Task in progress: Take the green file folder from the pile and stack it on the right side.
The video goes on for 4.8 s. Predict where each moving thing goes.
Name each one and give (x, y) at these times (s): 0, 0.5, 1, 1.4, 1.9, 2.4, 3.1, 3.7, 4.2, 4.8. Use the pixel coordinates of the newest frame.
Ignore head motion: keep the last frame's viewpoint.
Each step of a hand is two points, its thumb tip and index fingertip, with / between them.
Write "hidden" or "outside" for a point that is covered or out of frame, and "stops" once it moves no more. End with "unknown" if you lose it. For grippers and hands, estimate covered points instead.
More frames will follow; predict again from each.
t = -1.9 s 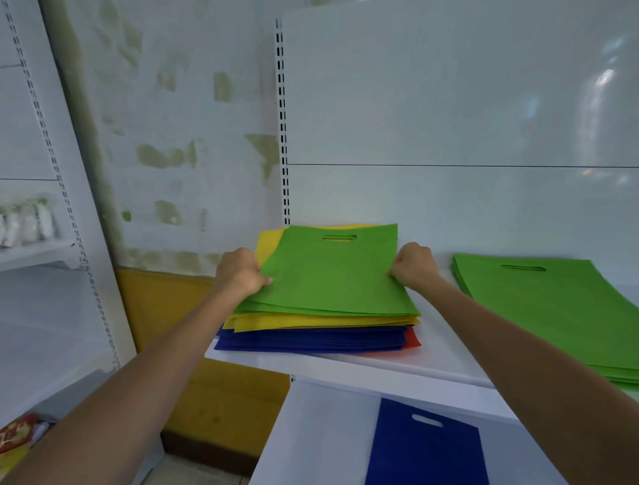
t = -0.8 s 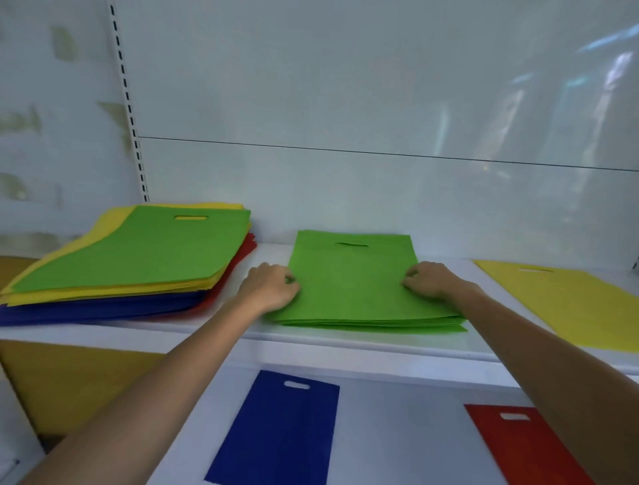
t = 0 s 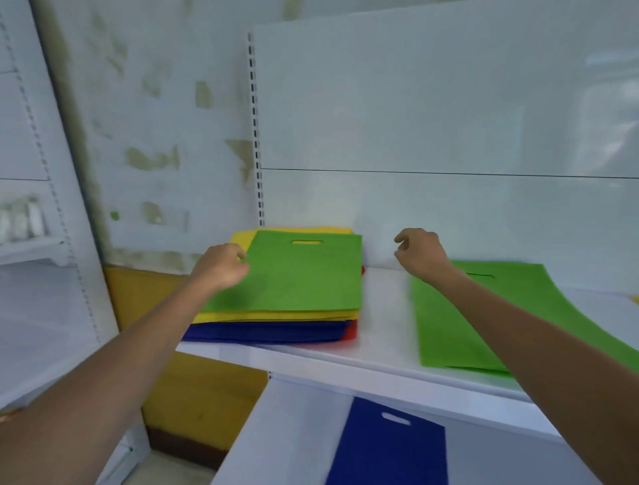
green bag-style folder: (295, 272) (288, 271) (301, 257) (421, 243) (497, 314) (487, 310) (487, 310) (487, 310) (487, 310) hidden
green bag-style folder: hidden hidden (268, 268) (268, 268) (268, 268) (268, 268) (295, 272) (339, 248) (500, 285) (499, 314)
left hand: (244, 263)/(242, 256) (229, 279)/(207, 280) (220, 245)/(226, 247) (349, 233)/(355, 234) (438, 315)/(430, 314) (340, 250)/(336, 249) (233, 278)/(219, 284) (271, 238)/(275, 227) (431, 277)/(428, 274) (381, 257)/(382, 259)
right hand: (404, 250)/(397, 240) (340, 271)/(354, 272) (364, 236)/(366, 231) (494, 219)/(492, 204) (564, 317)/(567, 307) (487, 249)/(481, 237) (354, 263)/(355, 268) (403, 225)/(407, 207) (582, 270)/(584, 252) (530, 267)/(522, 257)

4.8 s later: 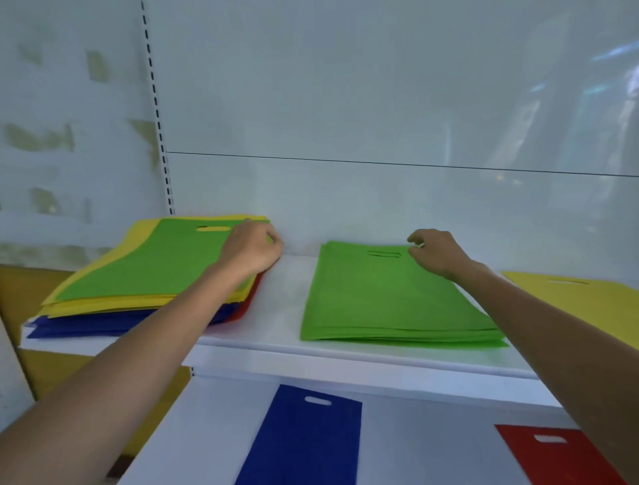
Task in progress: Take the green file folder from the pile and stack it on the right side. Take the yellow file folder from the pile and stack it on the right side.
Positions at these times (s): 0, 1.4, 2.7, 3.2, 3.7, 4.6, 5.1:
green bag-style folder: (170, 260) (225, 262) (408, 291) stops
yellow bag-style folder: hidden (113, 304) (113, 304) (175, 257) (193, 252) outside outside
left hand: (275, 239)/(279, 241) (135, 241)/(144, 231) (249, 253)/(253, 247) (114, 264)/(99, 271) (145, 243)/(148, 227) outside outside
right hand: (412, 246)/(409, 238) (271, 239)/(275, 234) (375, 249)/(380, 237) (235, 245)/(254, 244) (263, 245)/(266, 241) unknown

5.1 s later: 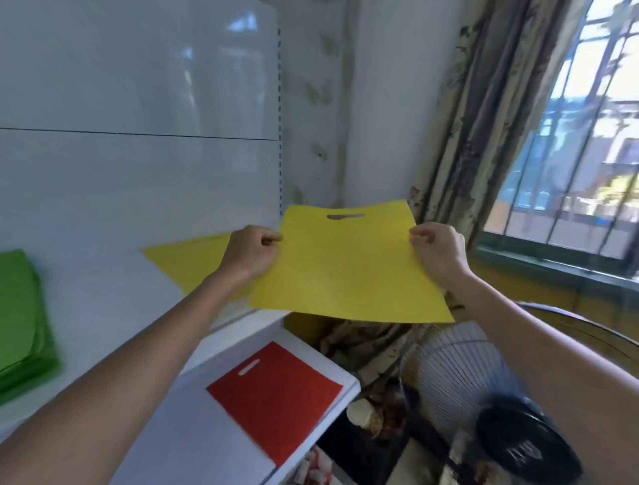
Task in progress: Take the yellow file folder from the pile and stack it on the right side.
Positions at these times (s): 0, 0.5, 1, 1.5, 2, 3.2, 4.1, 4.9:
yellow bag-style folder: (347, 265) (229, 221) (213, 278) (206, 260) stops
left hand: (270, 243)/(282, 234) (161, 210)/(168, 205) (181, 271)/(175, 270) (166, 259)/(157, 259) unknown
right hand: (417, 237)/(410, 231) (285, 190)/(279, 181) (271, 240)/(265, 242) (251, 225)/(251, 225) unknown

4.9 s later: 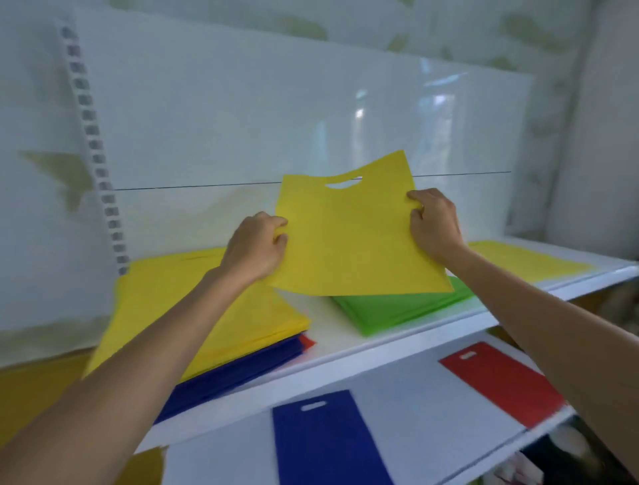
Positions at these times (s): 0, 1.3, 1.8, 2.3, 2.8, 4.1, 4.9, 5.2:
yellow bag-style folder: (349, 235) (596, 255) (476, 259) (468, 276) (455, 262) stops
yellow bag-style folder: (175, 295) (175, 295) (175, 295) (175, 295) (175, 295) (175, 295) (216, 300) (215, 293)
left hand: (282, 229)/(285, 216) (561, 237)/(558, 230) (494, 242)/(493, 244) (497, 266)/(485, 259) (464, 238)/(450, 232) (116, 306)/(122, 292) (139, 317)/(133, 309) (129, 314)/(140, 301)
right hand: (420, 210)/(411, 191) outside (541, 229)/(528, 221) (534, 251)/(542, 250) (485, 218)/(473, 213) (219, 231)/(209, 216) (264, 283)/(280, 285) (278, 270)/(278, 269)

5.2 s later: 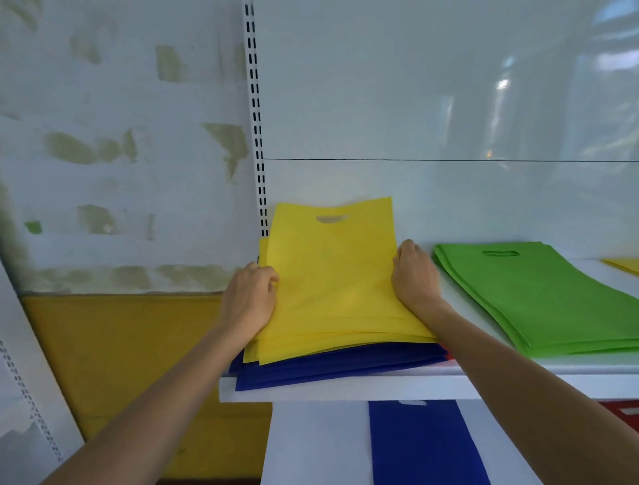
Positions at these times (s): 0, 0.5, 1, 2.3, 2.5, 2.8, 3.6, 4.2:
yellow bag-style folder: (334, 268) (452, 248) outside outside (634, 295) (638, 304) (633, 272) (633, 272)
left hand: (268, 274)/(276, 264) (390, 232)/(390, 221) outside outside outside outside outside (484, 353)/(474, 334)
right hand: (404, 256)/(403, 255) (552, 232)/(541, 211) outside outside outside outside outside (494, 260)/(466, 239)

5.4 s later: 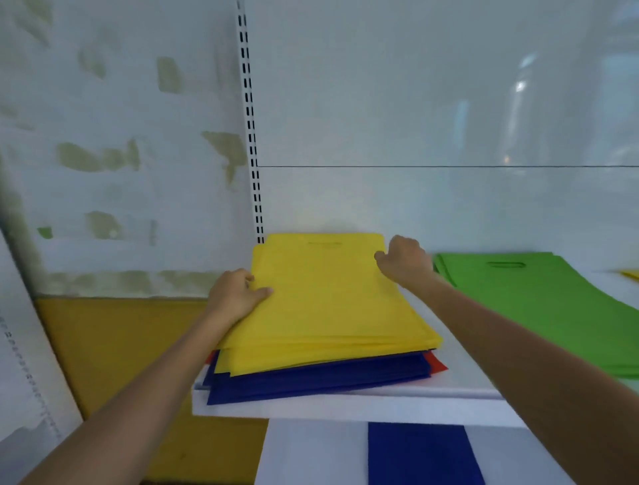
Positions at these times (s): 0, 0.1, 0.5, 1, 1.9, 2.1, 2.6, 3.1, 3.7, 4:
yellow bag-style folder: (324, 288) (321, 289) (331, 285) (377, 272) outside outside outside outside outside outside
left hand: (272, 285)/(252, 274) (272, 285)/(252, 274) (258, 277)/(256, 276) (300, 250)/(309, 245) outside outside outside outside outside outside
right hand: (383, 252)/(390, 252) (379, 276)/(391, 279) (391, 268)/(398, 267) (458, 241)/(447, 220) unknown

